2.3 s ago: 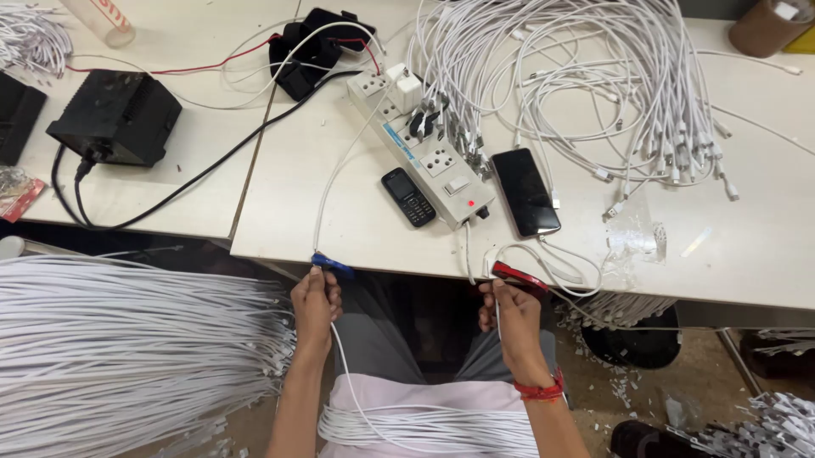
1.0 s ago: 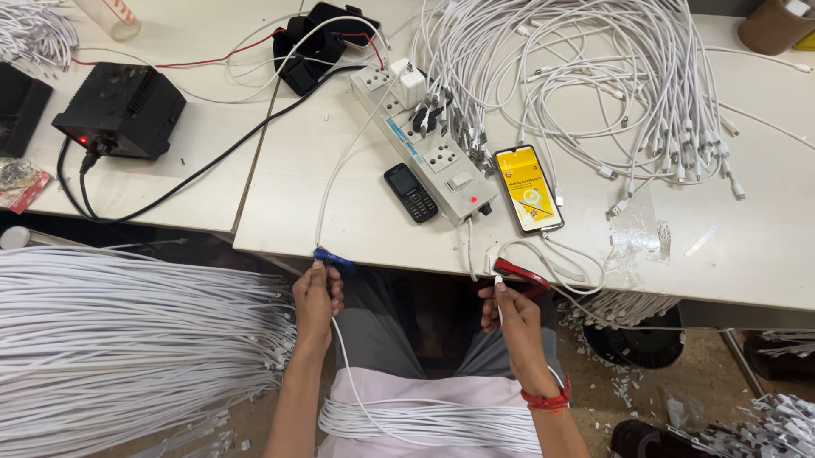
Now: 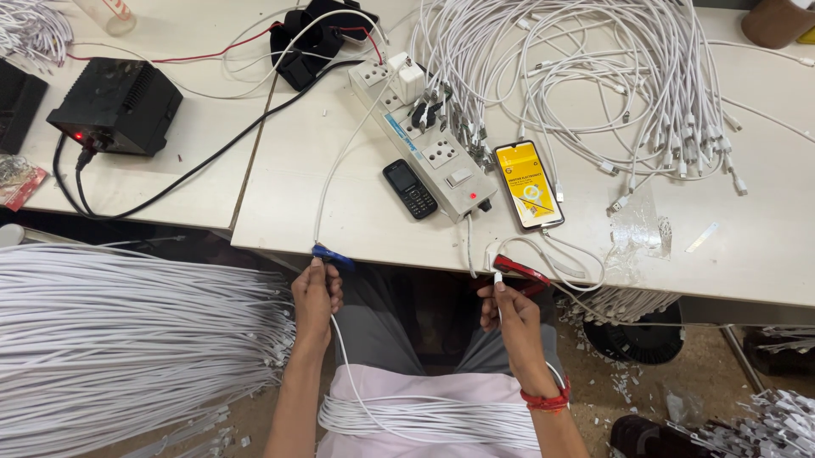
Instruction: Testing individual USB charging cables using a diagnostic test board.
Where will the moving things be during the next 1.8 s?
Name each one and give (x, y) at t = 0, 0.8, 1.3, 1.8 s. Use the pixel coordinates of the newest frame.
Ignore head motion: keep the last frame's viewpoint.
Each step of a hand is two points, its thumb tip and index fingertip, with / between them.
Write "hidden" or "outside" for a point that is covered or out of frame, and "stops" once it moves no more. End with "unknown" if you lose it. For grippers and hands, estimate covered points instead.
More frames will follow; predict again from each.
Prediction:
white USB cable: (420, 441) (422, 440) (438, 431) (493, 311)
left hand: (316, 258)/(335, 276) (317, 259)/(333, 280) (271, 300)/(295, 310) (268, 350)/(274, 343)
right hand: (500, 285)/(481, 295) (501, 285)/(486, 304) (597, 327)/(586, 319) (745, 348)/(714, 336)

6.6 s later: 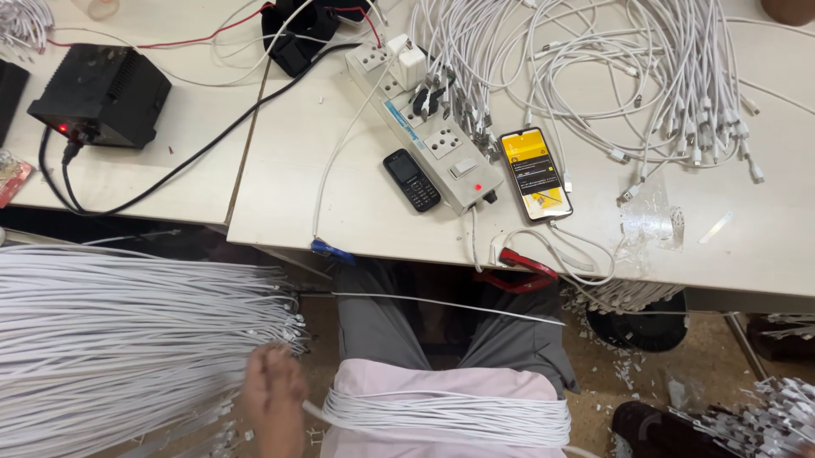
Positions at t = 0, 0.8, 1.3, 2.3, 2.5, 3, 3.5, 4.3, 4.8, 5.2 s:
white USB cable: (446, 439) (437, 431) (446, 411) (455, 406) stops
left hand: (273, 354)/(278, 345) (324, 293)/(338, 291) (314, 266)/(327, 269) (316, 256)/(327, 264) (315, 256)/(326, 264) (315, 257)/(326, 265) (315, 257)/(325, 265) (311, 255)/(328, 264) (307, 265)/(334, 276) (307, 270)/(333, 279)
right hand: (797, 404)/(771, 385) (508, 354)/(491, 356) (496, 352)/(480, 354) (502, 285)/(490, 288) (503, 277)/(491, 281) (504, 280)/(492, 284) (504, 276)/(493, 283) (499, 272)/(482, 281) (492, 281)/(475, 293) (497, 283)/(477, 295)

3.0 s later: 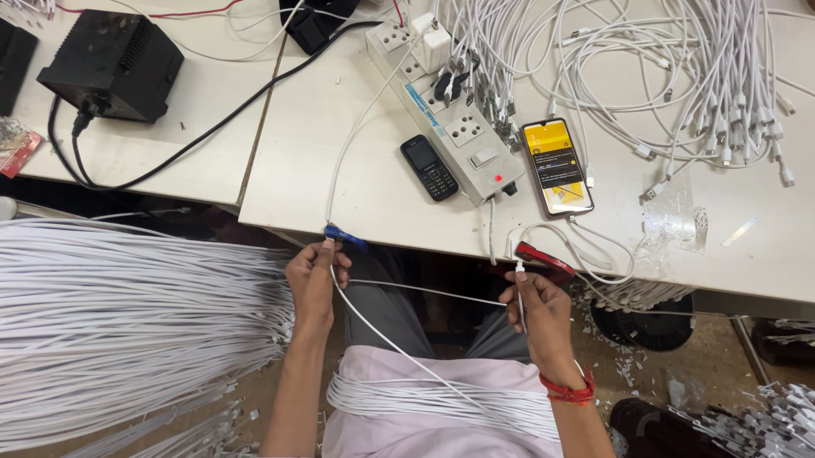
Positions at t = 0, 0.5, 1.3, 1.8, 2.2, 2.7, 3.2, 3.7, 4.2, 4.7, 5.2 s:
white USB cable: (466, 397) (466, 397) (468, 399) (470, 400) (470, 401) (471, 400) (469, 402) (470, 405) (496, 430) (484, 305) (474, 269)
left hand: (329, 240)/(339, 249) (329, 240)/(339, 249) (325, 238)/(341, 248) (321, 248)/(348, 260) (320, 253)/(346, 264) (322, 252)/(346, 263) (320, 253)/(340, 256) (322, 256)/(341, 269) (215, 276)/(240, 279) (193, 327)/(191, 311) (307, 401)/(302, 361)
right hand: (521, 274)/(507, 277) (521, 269)/(509, 276) (516, 265)/(498, 274) (509, 274)/(489, 285) (514, 276)/(491, 287) (515, 276)/(493, 291) (515, 278)/(494, 297) (503, 292)/(488, 316) (796, 326)/(755, 326) outside/(787, 358) (689, 358)/(672, 358)

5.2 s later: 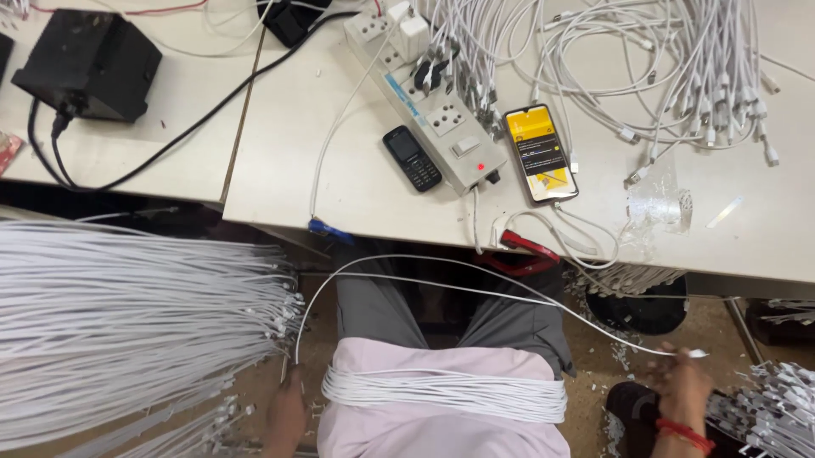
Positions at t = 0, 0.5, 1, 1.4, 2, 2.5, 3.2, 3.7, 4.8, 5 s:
white USB cable: (467, 265) (439, 293) stops
white USB cable: hidden hidden (439, 385) (444, 372) (449, 399) (478, 399) (507, 387) (496, 366) (468, 363) (467, 362)
left hand: (304, 402)/(299, 361) (326, 348)/(328, 340) (409, 383)/(407, 382) (413, 375)/(410, 372) (354, 380)/(384, 377) (224, 376)/(249, 372) (306, 301)/(306, 298) (309, 285)/(307, 278) (325, 248)/(336, 251) (324, 247)/(334, 250)
right hand: (684, 349)/(667, 350) (520, 363)/(518, 357) (472, 394)/(473, 384) (478, 384)/(476, 379) (510, 405)/(519, 395) (720, 374)/(700, 384) (797, 392)/(787, 383) unknown

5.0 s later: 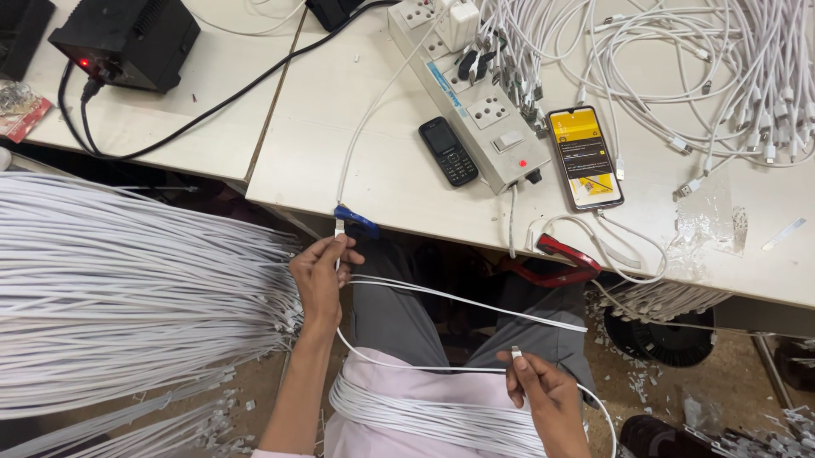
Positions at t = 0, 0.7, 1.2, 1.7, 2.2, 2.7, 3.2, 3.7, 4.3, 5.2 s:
left hand: (342, 239)/(351, 243) (345, 228)/(356, 237) (343, 228)/(355, 237) (345, 227)/(357, 237) (345, 228)/(358, 239) (325, 243)/(349, 245) (368, 295)/(358, 283) (360, 303)/(355, 299) (339, 287)/(342, 279) (334, 231)/(352, 244)
right hand: (520, 358)/(500, 360) (541, 271)/(521, 289) (543, 264)/(522, 280) (545, 261)/(525, 278) (545, 260)/(530, 281) (547, 259)/(526, 277) (554, 329)/(565, 310) (558, 325)/(572, 322) (556, 321)/(558, 307) (543, 260)/(524, 282)

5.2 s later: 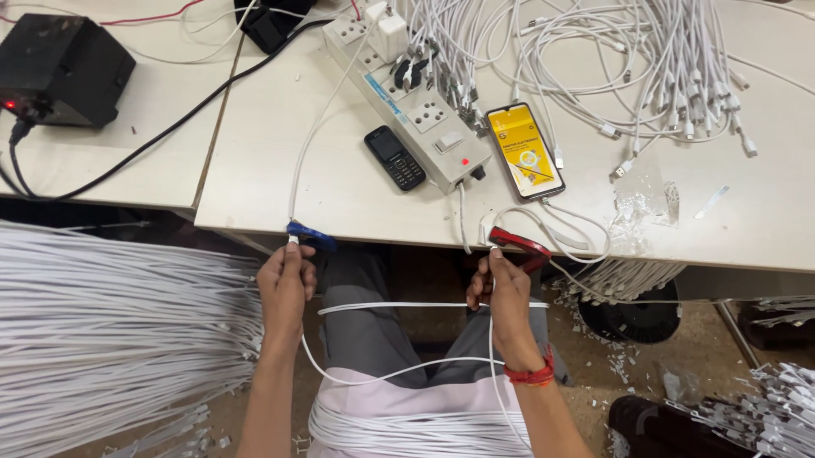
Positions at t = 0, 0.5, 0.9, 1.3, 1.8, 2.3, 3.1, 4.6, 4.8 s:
white USB cable: (452, 359) (452, 346) (438, 314) (487, 269) (438, 297) stops
white USB cable: hidden hidden hidden hidden hidden (427, 411) (457, 412) (466, 361) (459, 348)
left hand: (292, 243)/(312, 254) (283, 263)/(303, 271) (50, 352)/(105, 338) (277, 361)/(284, 368) (297, 350)/(304, 352) (359, 366)/(365, 365) (261, 415)/(289, 433) (269, 293)/(285, 288) (289, 272)/(307, 273)
right hand: (496, 248)/(483, 272) (524, 278)/(505, 297) (788, 301)/(776, 314) (746, 316)/(713, 314) (625, 334)/(623, 345) (445, 428)/(448, 415) (666, 367)/(665, 373) unknown

